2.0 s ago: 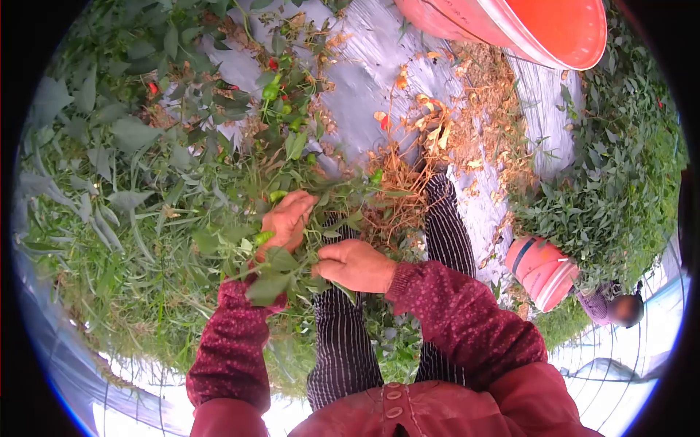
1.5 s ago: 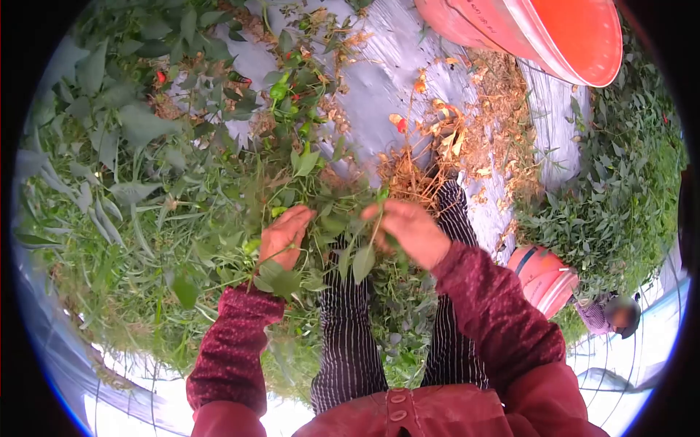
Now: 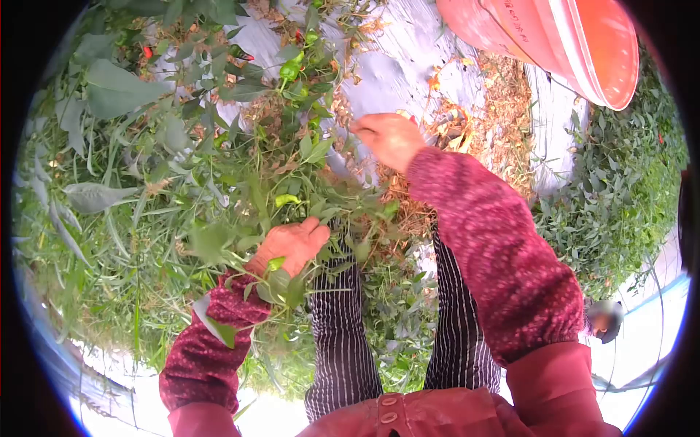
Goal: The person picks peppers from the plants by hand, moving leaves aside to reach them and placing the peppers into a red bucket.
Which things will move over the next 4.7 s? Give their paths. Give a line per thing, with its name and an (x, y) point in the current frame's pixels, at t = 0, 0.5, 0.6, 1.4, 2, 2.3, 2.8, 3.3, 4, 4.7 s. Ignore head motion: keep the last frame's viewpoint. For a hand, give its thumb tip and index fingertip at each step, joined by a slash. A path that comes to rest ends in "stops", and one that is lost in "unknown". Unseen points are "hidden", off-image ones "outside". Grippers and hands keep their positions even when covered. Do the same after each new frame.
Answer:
leafy pepper plant: (295, 202) (298, 201) (298, 201) (306, 211) (278, 216) (282, 215) (281, 213) (226, 173) (221, 189) (236, 191)
handful of green peppers: hidden hidden hidden hidden hidden hidden hidden (347, 197) (283, 175) (300, 131)
left hand: (310, 250)/(320, 236) (309, 250)/(316, 235) (312, 246)/(317, 232) (302, 252)/(301, 245) (276, 252)/(280, 242) (282, 252)/(291, 235) (271, 256)/(279, 242) (192, 208)/(207, 189) (199, 218)/(212, 196) (227, 232)/(238, 211)
right hand: (362, 132)/(350, 119) (327, 146)/(329, 133) (330, 148)/(336, 137) (373, 233)/(380, 228) (329, 220)/(317, 212) (337, 231)/(331, 217) (355, 224)/(359, 218) (336, 183)/(339, 185) (277, 183)/(283, 177) (283, 141)/(289, 137)

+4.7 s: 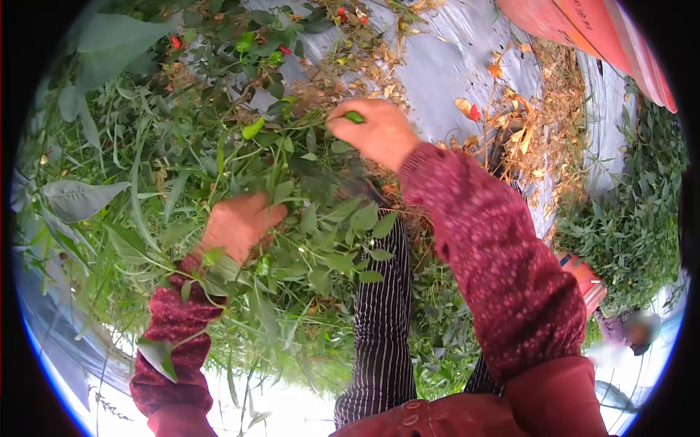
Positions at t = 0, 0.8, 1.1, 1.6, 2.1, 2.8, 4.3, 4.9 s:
leafy pepper plant: (279, 186) (292, 202) (298, 207) (272, 206) (274, 211) (296, 221) (381, 198) (403, 191)
handful of green peppers: (353, 117) (305, 117) (343, 108) (317, 209) (320, 219) (337, 213) (426, 270) hidden
left hand: (268, 232)/(281, 209) (295, 257)/(306, 235) (293, 250)/(298, 233) (257, 235)/(270, 219) (270, 244)/(285, 225) (305, 249)/(317, 224) (379, 213)/(379, 197) (418, 219)/(417, 202)
right hand: (334, 128)/(341, 123) (305, 128)/(305, 111) (336, 125)/(334, 107) (312, 213)/(306, 196) (306, 228)/(301, 214) (328, 233)/(327, 216) (418, 289)/(413, 263) unknown

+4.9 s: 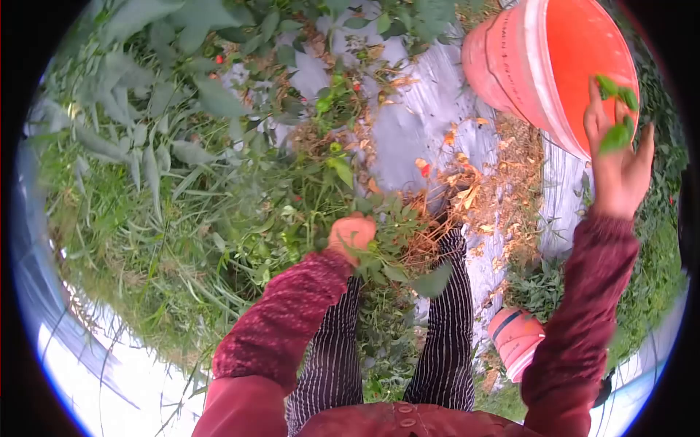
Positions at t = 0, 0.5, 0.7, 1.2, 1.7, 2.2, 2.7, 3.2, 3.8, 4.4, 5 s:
leafy pepper plant: (355, 219) (326, 217) (317, 202) (324, 194) (336, 183) (359, 199) (348, 217) (365, 225) (349, 235) (367, 222) (380, 227)
handful of green and red peppers: (326, 102) (326, 102) (326, 102) (326, 102) (327, 118) (338, 203) (301, 242) (340, 227) (305, 255) (372, 280) (617, 109)
left hand: (363, 241)/(365, 228) (388, 230)/(386, 221) (391, 235)/(389, 222) (313, 232)/(323, 210) (329, 128)/(320, 116) (337, 211)/(332, 188) (318, 237)/(314, 225) (342, 240)/(338, 218) (310, 255)/(311, 244) (352, 289)/(355, 274) (643, 108)/(638, 106)
right hand: (645, 123)/(618, 87) (327, 215)/(316, 188) (306, 221)/(292, 199) (320, 241)/(311, 219) (323, 219)/(319, 197) (336, 195)/(339, 169) (373, 212)/(348, 198) (349, 236)/(343, 196) (331, 237)/(327, 232) (331, 256)/(330, 250) (337, 257)/(340, 252)

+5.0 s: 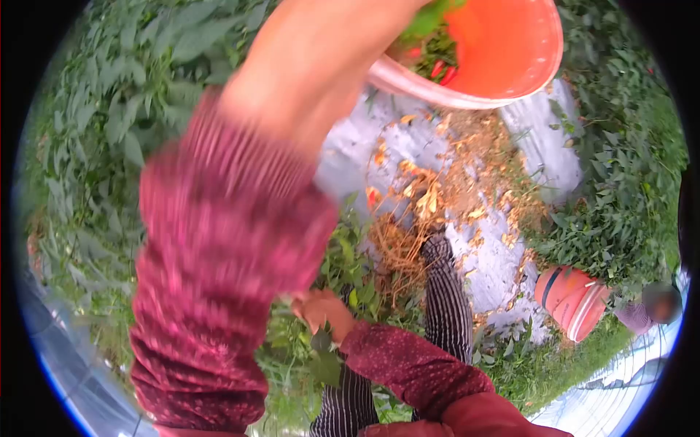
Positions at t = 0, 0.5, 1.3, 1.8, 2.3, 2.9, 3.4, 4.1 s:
leafy pepper plant: (334, 279) (297, 272) (301, 265) (293, 278) (295, 282) (288, 281) (282, 280) (308, 262)
handful of green and red peppers: hidden hidden (294, 270) (271, 291) (291, 315) (313, 341) (294, 361) (239, 285)
left hand: outside (202, 192)/(205, 193) (279, 298)/(280, 272) (282, 304)/(280, 282) (274, 325)/(269, 313) (299, 341)/(290, 329) (300, 359)/(291, 349) (249, 292)/(250, 282)
right hand: (305, 318)/(302, 315) (310, 318)/(312, 313) (292, 286)/(288, 245) (286, 306)/(274, 284) (284, 319)/(279, 305) (291, 320)/(285, 306) (298, 309)/(289, 287) (374, 216)/(367, 210)

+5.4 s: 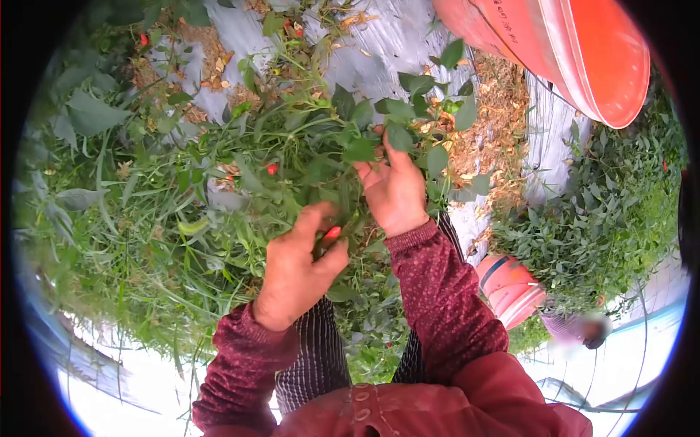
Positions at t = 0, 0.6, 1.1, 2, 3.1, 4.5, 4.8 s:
leafy pepper plant: (345, 169) (386, 161) (406, 185) (331, 140) (314, 134) (289, 132) (295, 134)
handful of green and red peppers: (329, 236) (403, 176) hidden hidden hidden hidden hidden
left hand: (339, 243)/(331, 212) (414, 185)/(417, 152) unknown
right hand: (395, 137)/(383, 125) (357, 175)/(339, 155) (379, 164)/(378, 149) (402, 147)/(404, 133) (345, 155)/(348, 148) (340, 185)/(331, 161) (318, 198)/(308, 178)

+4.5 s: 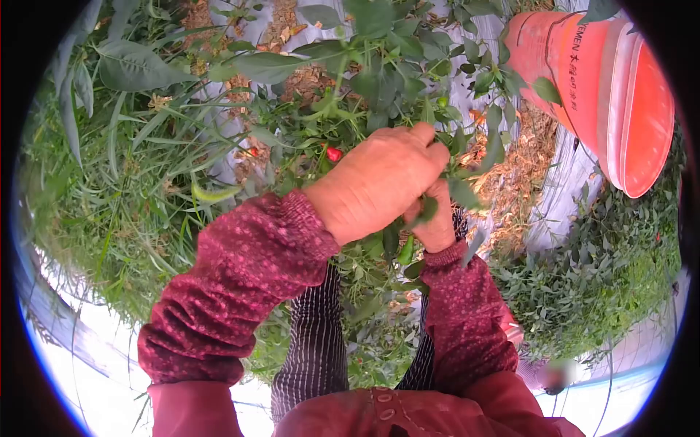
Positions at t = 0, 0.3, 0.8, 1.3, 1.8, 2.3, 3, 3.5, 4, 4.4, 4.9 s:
leafy pepper plant: (383, 120) (392, 124) (391, 145) (391, 142) (383, 143) (379, 154) (379, 148) (380, 152) (385, 149) (339, 128) (370, 131)
small red pepper: (334, 154) (334, 154) (334, 154) (343, 149) hidden hidden (306, 124) hidden hidden hidden hidden
left hand: (411, 172)/(432, 160) (399, 163)/(421, 160) (314, 193)/(327, 176) (328, 184)/(350, 142) (334, 186)/(332, 167) (356, 231)/(345, 220) (316, 131)/(305, 105) (266, 136)/(261, 127) (287, 116)/(285, 110) (270, 135)/(278, 107) (356, 192)/(364, 152)
right hand: (413, 188)/(405, 162) (386, 194)/(384, 172) (420, 155)/(414, 154) (423, 154)/(420, 150) (421, 152)/(417, 151) (425, 150)/(419, 152) (438, 149)/(432, 153) (439, 153)/(439, 148) (438, 159)/(446, 153) (417, 151)/(416, 143) (385, 178)/(382, 143)

